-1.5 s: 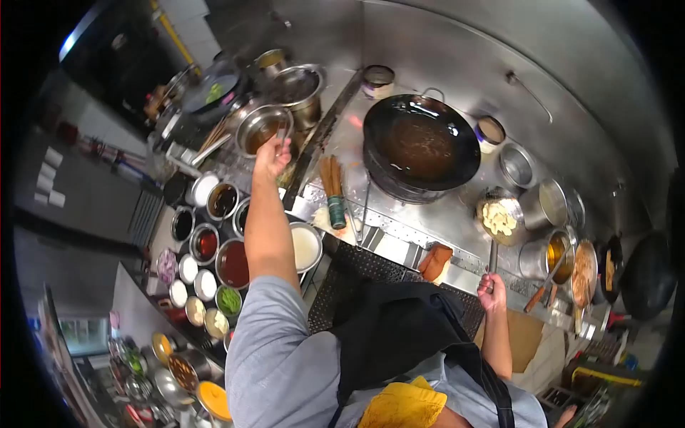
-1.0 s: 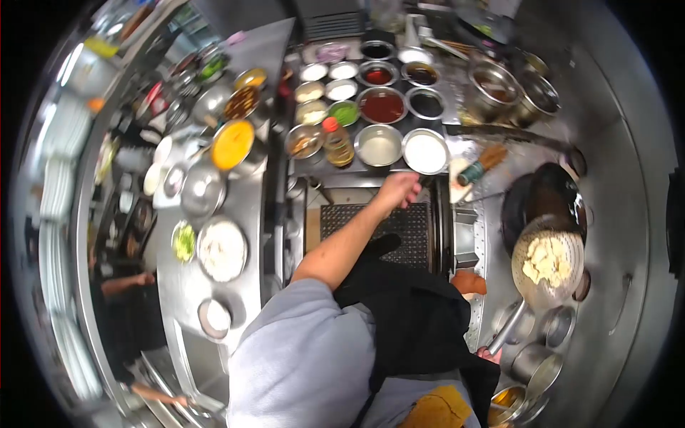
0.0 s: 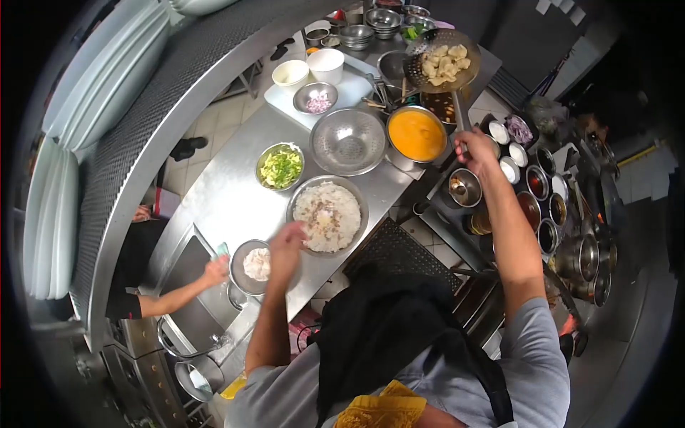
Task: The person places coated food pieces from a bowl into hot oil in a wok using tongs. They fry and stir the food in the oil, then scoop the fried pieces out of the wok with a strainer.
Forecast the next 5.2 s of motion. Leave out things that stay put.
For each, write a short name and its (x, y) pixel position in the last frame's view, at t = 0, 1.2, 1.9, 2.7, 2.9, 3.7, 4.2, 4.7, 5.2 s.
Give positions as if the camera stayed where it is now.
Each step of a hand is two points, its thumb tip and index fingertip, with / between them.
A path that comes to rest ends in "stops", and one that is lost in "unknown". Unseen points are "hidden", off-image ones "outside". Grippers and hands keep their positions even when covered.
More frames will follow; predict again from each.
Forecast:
large perforated metal strainer: (444, 64) (558, 234) outside outside outside outside outside hidden hidden
batch of golden fried pieces: (445, 64) (406, 74) stops
small steel bowl: (254, 266) (266, 231) (475, 305) (499, 271) (501, 292) (463, 375) (450, 406) (482, 358) (469, 310)
metal tongs: (528, 328) (528, 328) (528, 328) (528, 328) (528, 328) (528, 328) (529, 328) (532, 326) (494, 297)
left hand: (297, 235)/(302, 226) (244, 217)/(241, 217) (491, 291)/(495, 289) (514, 254)/(514, 256) (519, 275)/(520, 278) (508, 346)/(506, 346) (510, 321)/(522, 311) (500, 325)/(507, 315) (451, 330)/(453, 305)
right hand: (458, 136)/(460, 132) (506, 339)/(511, 322) outside (400, 405)/(400, 402) (426, 395)/(427, 391) (444, 389)/(444, 386) (430, 416)/(433, 416) (475, 378)/(473, 378) (472, 341)/(472, 339)

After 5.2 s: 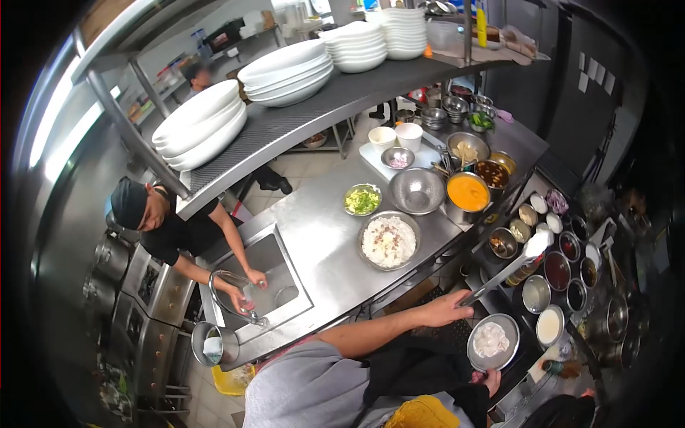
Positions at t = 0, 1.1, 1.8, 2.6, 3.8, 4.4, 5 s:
small steel bowl: (492, 342) (461, 317) (489, 296) (478, 295) (549, 310) (549, 364) (537, 402)
metal tongs: (505, 274) (409, 278) (438, 262) (433, 266) (539, 252) (563, 320) (571, 379)
left hand: (471, 313)/(476, 298) (404, 324)/(399, 312) (468, 323)/(464, 325) (461, 323)/(457, 327) (527, 297)/(526, 295) (545, 297)/(563, 290) (570, 353)/(581, 354)
right hand: (492, 368)/(492, 368) (466, 342)/(466, 340) (483, 327)/(476, 326) (470, 322)/(466, 329) (535, 336)/(536, 331) (531, 383)/(526, 386) (516, 418)/(515, 415)

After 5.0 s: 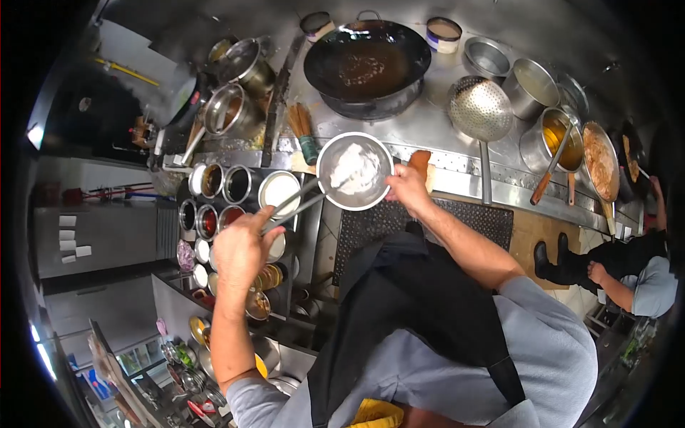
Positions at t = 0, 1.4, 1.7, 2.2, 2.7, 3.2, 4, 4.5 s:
small steel bowl: (354, 171) (366, 181) (398, 173) (436, 146) (445, 137) (445, 135) (461, 135) (460, 129)
metal tongs: (303, 200) (320, 200) (354, 179) (413, 158) (425, 128) (388, 92) (340, 36) (432, 126)
white coated food piece: hidden hidden hidden hidden (511, 127) (490, 102) (390, 49) (390, 49)
left hand: (281, 232)/(269, 209) (281, 221)/(280, 196) (312, 202)/(313, 172) (378, 178)/(374, 150) (385, 159)/(381, 121) (340, 126)/(325, 91) (326, 58)/(314, 49) (403, 135)/(411, 110)
right hand: (387, 180)/(385, 183) (388, 199)/(387, 198) (417, 192)/(416, 192) (457, 166)/(455, 168) (464, 156)/(466, 160) (464, 154)/(465, 158) (477, 161)/(474, 160) (478, 153)/(480, 161)

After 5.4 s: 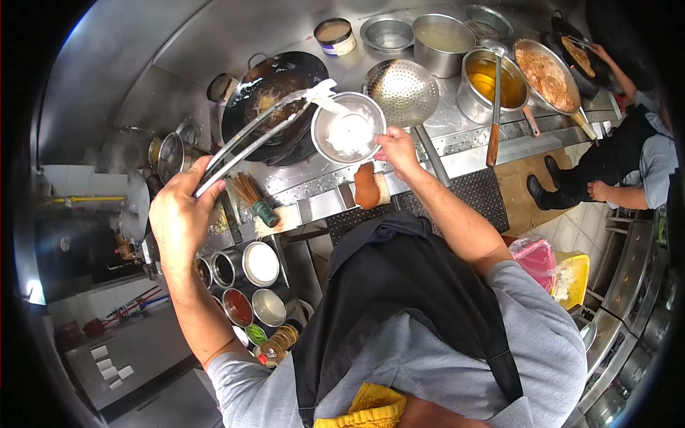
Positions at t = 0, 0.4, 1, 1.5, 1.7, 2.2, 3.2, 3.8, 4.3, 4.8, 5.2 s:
small steel bowl: (349, 128) (375, 132) (388, 135) (376, 132) (365, 133) (372, 133) (377, 132) (350, 123) (389, 133) (385, 136) (372, 128)
metal tongs: (260, 134) (255, 106) (318, 144) (325, 159) (304, 160) (248, 130) (342, 151) (234, 116) (259, 86) (351, 149) (310, 153)
white coated food piece: (325, 100) (285, 95) (268, 122) (268, 122) (268, 122) (268, 122) hidden hidden hidden hidden hidden
white coated food piece: hidden hidden hidden hidden (362, 131) (286, 111) (285, 126) hidden hidden hidden hidden
white coated food piece: hidden hidden hidden hidden hidden hidden hidden (300, 82) (278, 92) hidden hidden
left hand: (220, 186)/(206, 158) (238, 129)/(230, 118) (295, 174)/(287, 147) (293, 190)/(287, 164) (269, 200)/(257, 172) (231, 160)/(220, 144) (308, 179)/(305, 152) (207, 159)/(192, 137) (253, 120)/(237, 111) (326, 174)/(316, 150) (279, 189)/(266, 161)
right hand: (377, 139)/(379, 142) (402, 147)/(400, 148) (416, 148)/(420, 154) (406, 144)/(413, 149) (396, 142)/(401, 148) (398, 146)/(398, 149) (408, 145)/(412, 149) (379, 132)/(381, 137) (415, 148)/(418, 152) (419, 148)/(424, 152) (405, 140)/(409, 145)

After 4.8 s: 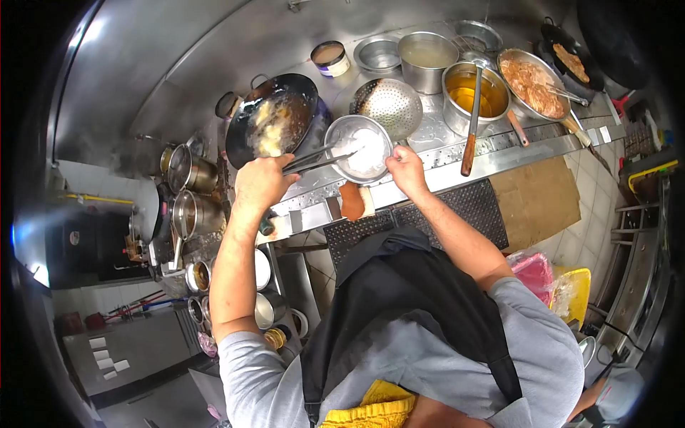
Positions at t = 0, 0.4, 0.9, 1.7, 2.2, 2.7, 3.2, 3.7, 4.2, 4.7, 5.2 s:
small steel bowl: (358, 149) (348, 142) (330, 140) (333, 142) (350, 142) (351, 145) (353, 139) (320, 128) (319, 126) (367, 137) (371, 137)
metal tongs: (318, 159) (278, 161) (271, 169) (246, 165) (229, 160) (267, 155) (290, 161) (236, 137) (216, 131) (245, 110) (279, 126)
white coated food piece: hidden hidden hidden (304, 125) (251, 144) hidden hidden hidden hidden hidden hidden
white coated food piece: hidden hidden hidden hidden hidden hidden hidden (294, 106) (279, 93) (276, 94) hidden
left hand: (296, 181)/(289, 160) (251, 190)/(244, 167) (249, 203)/(238, 183) (222, 201)/(211, 179) (218, 181)/(209, 173) (241, 184)/(231, 163) (259, 186)/(255, 164) (207, 169)/(200, 148) (185, 171)/(177, 149) (228, 130)/(222, 121) (251, 155)/(243, 134)
right hand: (390, 159)/(396, 163) (379, 152)/(383, 157) (360, 153)/(363, 157) (362, 153)/(365, 158) (377, 157)/(380, 161) (379, 156)/(384, 161) (382, 152)/(387, 157) (348, 138)/(348, 140) (344, 137)/(346, 140) (391, 153)/(392, 156) (399, 153)/(401, 159)

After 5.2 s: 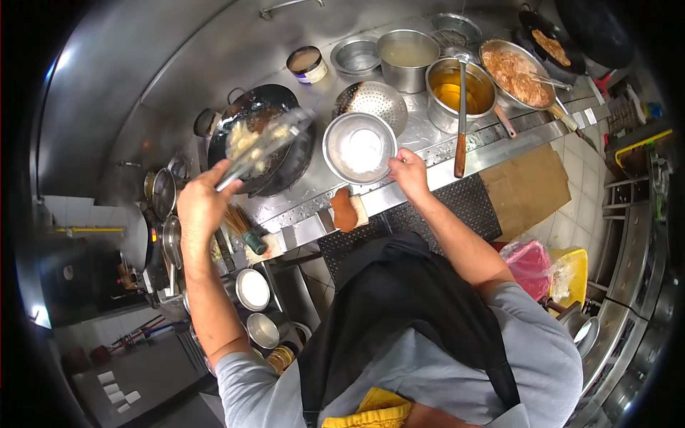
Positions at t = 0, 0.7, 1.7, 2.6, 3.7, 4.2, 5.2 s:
small steel bowl: (360, 148) (345, 149) (351, 152) (323, 154) (349, 155) (333, 152) (349, 209)
metal tongs: (263, 149) (270, 175) (265, 170) (234, 183) (317, 191) (302, 203) (242, 226)
left hand: (237, 184)/(226, 162) (238, 212)/(229, 184) (242, 204)/(231, 184) (218, 219)/(205, 198) (298, 220)/(289, 198) (285, 236)/(276, 219) (245, 263)/(234, 251)
right hand: (390, 161)/(393, 168) (376, 160)/(380, 165) (381, 163)/(387, 168) (354, 162)/(357, 166) (384, 163)/(390, 164) (367, 159)/(373, 160) (372, 230)/(372, 223)

